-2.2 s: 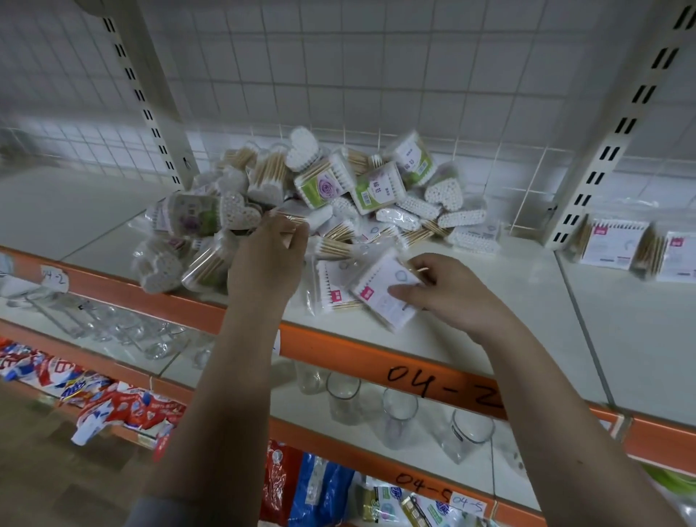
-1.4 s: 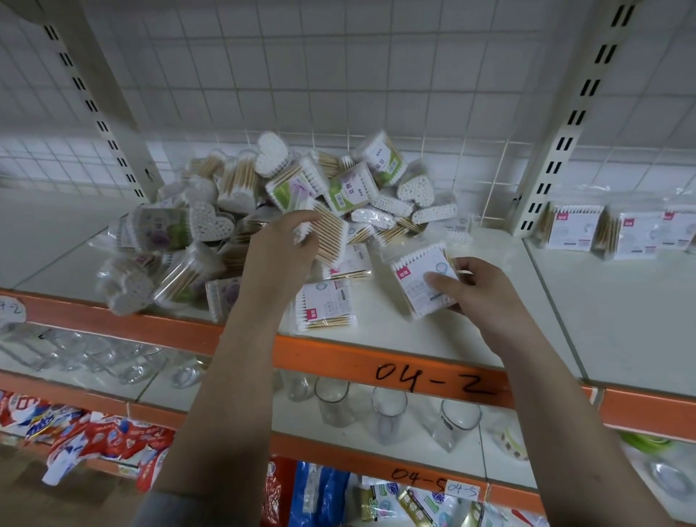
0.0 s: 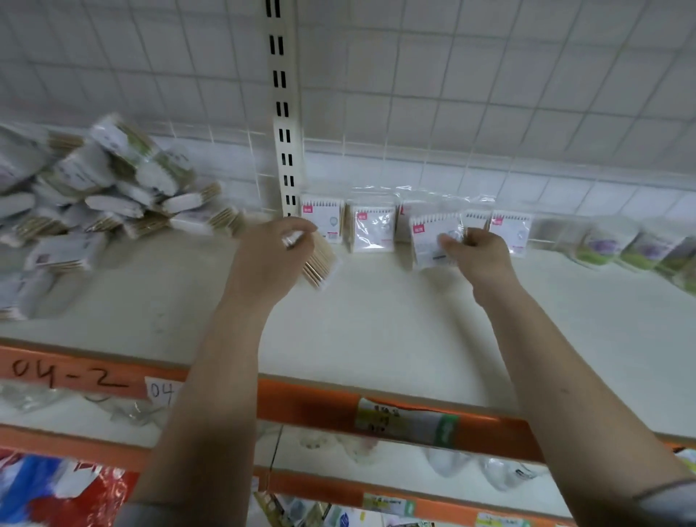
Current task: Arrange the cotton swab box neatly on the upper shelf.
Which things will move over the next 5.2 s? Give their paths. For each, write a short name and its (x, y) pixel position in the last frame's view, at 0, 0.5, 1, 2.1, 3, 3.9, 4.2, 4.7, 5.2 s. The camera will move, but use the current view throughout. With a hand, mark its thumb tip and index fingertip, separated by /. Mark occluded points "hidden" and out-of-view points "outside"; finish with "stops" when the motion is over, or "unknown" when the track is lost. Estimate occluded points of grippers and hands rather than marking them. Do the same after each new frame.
flat cotton swab packet with pink logo: (435, 239) (417, 227) stops
flat cotton swab packet with pink logo: (314, 258) (315, 246) (339, 250) (474, 241) (471, 239) stops
left hand: (306, 234)/(319, 225) (312, 225)/(314, 227) (338, 209)/(315, 231) (373, 256)/(358, 241) (316, 252)/(302, 242) (10, 226)/(32, 219) outside/(20, 221) (76, 204)/(88, 196) (88, 200)/(99, 192)
right hand: (442, 235)/(458, 247) (427, 231)/(439, 224) (335, 288)/(343, 248) (486, 244)/(483, 248) (472, 258)/(478, 251) (171, 272)/(194, 259) (153, 272)/(177, 258) (197, 205)/(199, 184) (185, 187)/(143, 165)

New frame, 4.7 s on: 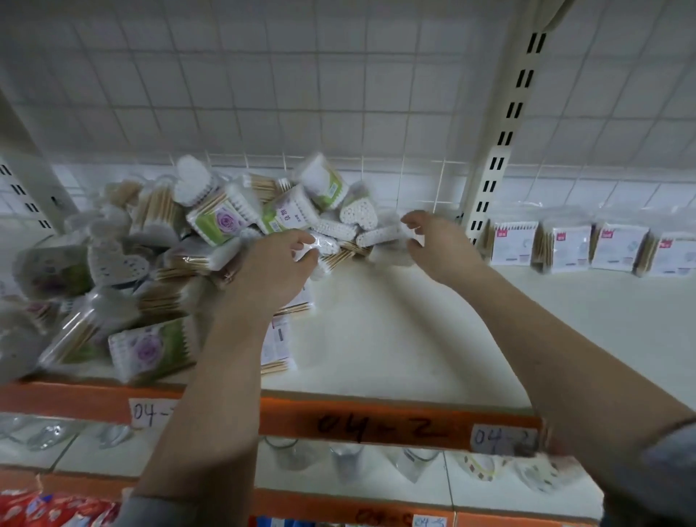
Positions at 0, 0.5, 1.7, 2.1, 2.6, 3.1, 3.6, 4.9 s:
heart-shaped cotton swab box: (358, 211) (359, 217) (434, 216) (441, 239) (454, 273) (518, 360) outside outside
heart-shaped cotton swab box: (321, 180) (321, 180) (329, 180) (336, 180) (350, 188) (386, 269) (575, 322) outside
left hand: (315, 245)/(315, 236) (313, 240)/(315, 230) (336, 172)/(304, 167) (342, 182)/(327, 154) (364, 190)/(346, 160) (397, 263)/(379, 238) (602, 312)/(592, 287) outside
right hand: (412, 238)/(403, 216) (381, 220)/(338, 200) (420, 224)/(432, 197) (426, 248)/(438, 223) (436, 276)/(453, 255) (514, 346)/(548, 326) outside outside

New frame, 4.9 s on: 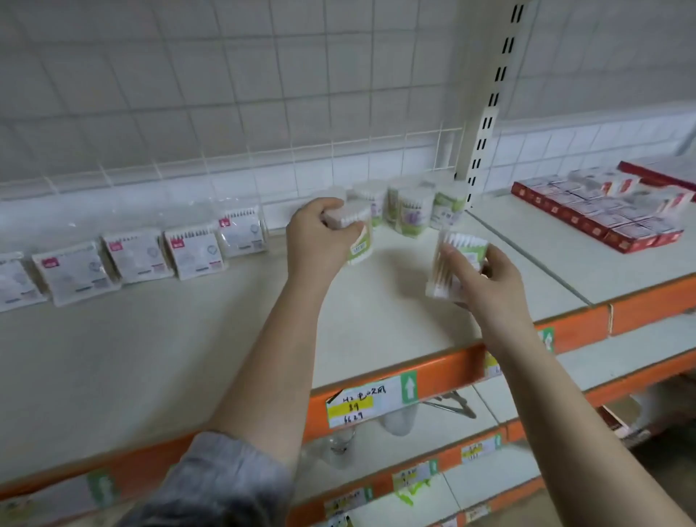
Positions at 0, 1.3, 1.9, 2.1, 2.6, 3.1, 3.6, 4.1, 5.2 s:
heart-shaped cotton swab box: (457, 266) (455, 233) (394, 254) (379, 258) (338, 229) stops
heart-shaped cotton swab box: (350, 230) (328, 206) stops
left hand: (359, 222)/(342, 204) (349, 211)/(350, 217) (393, 253)/(398, 243) (376, 267)/(378, 249) (286, 283)/(278, 272) (268, 289)/(259, 277) (241, 292)/(238, 278) (164, 387)/(161, 362) outside
right hand: (445, 244)/(448, 249) (445, 229)/(445, 203) (409, 266)/(408, 210) (394, 243)/(384, 212) (334, 221)/(338, 194) (340, 218)/(350, 211) (348, 249)/(350, 233) (356, 367)/(344, 334) outside

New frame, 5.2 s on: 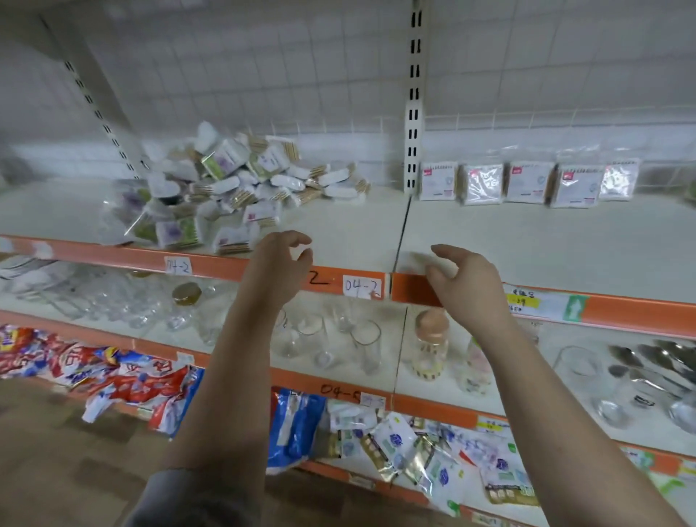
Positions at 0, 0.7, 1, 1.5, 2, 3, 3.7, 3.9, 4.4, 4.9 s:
flat cotton swab packet with pink logo: (335, 175) (335, 175) (336, 176) (358, 170) (400, 194) (505, 218) (534, 208) (531, 199) (491, 188) (485, 189)
flat cotton swab packet with pink logo: (346, 190) (346, 190) (346, 190) (346, 190) (351, 185) (402, 193) (441, 188) stops
left hand: (308, 248)/(311, 237) (289, 199)/(289, 192) (287, 195)/(291, 190) (300, 186)/(305, 192) (354, 180)/(342, 194) (391, 198)/(396, 200) (430, 196)/(423, 195) (430, 193)/(421, 195) (413, 187)/(401, 185) (370, 200)/(361, 200)
right hand: (434, 261)/(433, 241) (357, 166)/(361, 181) (346, 158)/(354, 165) (359, 154)/(377, 152) (405, 188)/(401, 193) (514, 215)/(507, 207) (549, 206)/(544, 196) (545, 196)/(541, 189) (502, 187)/(507, 183) (500, 184)/(503, 175)

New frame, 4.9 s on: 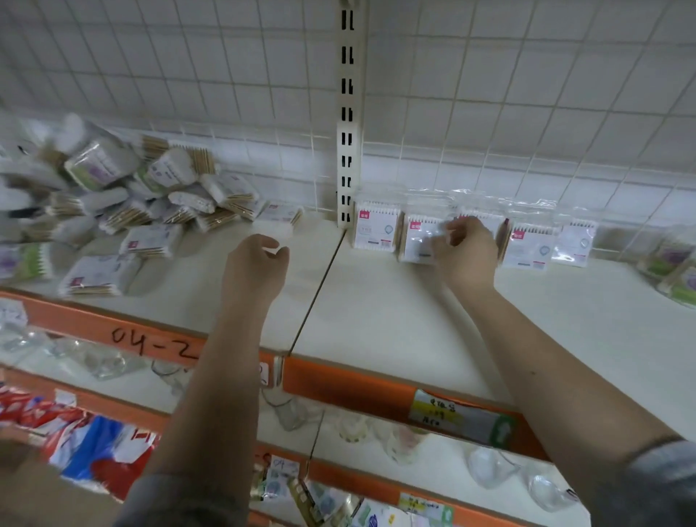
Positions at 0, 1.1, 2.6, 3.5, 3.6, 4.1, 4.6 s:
flat cotton swab packet with pink logo: (277, 216) (278, 215) (312, 232) (398, 269) (430, 271) (514, 260) (484, 238)
flat cotton swab packet with pink logo: (231, 191) (231, 191) (248, 186) (279, 217) (299, 227) (358, 257) (358, 243)
left hand: (279, 242)/(272, 238) (174, 196)/(177, 196) (240, 192)/(227, 175) (268, 207)/(265, 203) (288, 216)/(285, 212) (349, 248)/(337, 243) (346, 233)/(339, 233)
right hand: (439, 237)/(444, 227) (270, 207)/(303, 206) (305, 229)/(311, 231) (395, 267)/(395, 267) (427, 270)/(426, 267) (515, 256)/(523, 259) (493, 233)/(509, 250)

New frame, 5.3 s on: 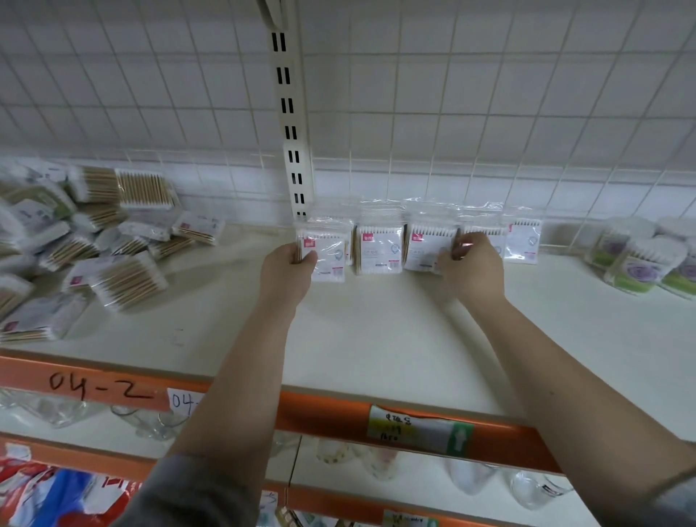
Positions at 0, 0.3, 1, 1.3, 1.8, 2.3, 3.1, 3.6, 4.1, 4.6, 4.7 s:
heart-shaped cotton swab box: (128, 281) (128, 281) (128, 281) (128, 281) (128, 281) (125, 288) (140, 268) (245, 283) (449, 339) outside outside
heart-shaped cotton swab box: outside outside outside outside hidden hidden outside (86, 257) (269, 280) (606, 338) (663, 333)
left hand: (309, 254)/(300, 267) (314, 250)/(320, 252) (250, 277)/(243, 269) (164, 272)/(166, 259) (37, 240)/(53, 231) outside/(11, 231) (33, 280)/(13, 242) (145, 249)/(137, 232) (308, 273)/(292, 247) (579, 294)/(547, 279) (627, 291)/(600, 278)
right hand: (445, 254)/(455, 243) (434, 285)/(438, 271) (394, 303)/(398, 283) (330, 293)/(338, 274) (163, 268)/(187, 252) (109, 303)/(118, 262) (108, 289)/(151, 247) (205, 284)/(255, 256) (414, 340)/(471, 318) outside outside

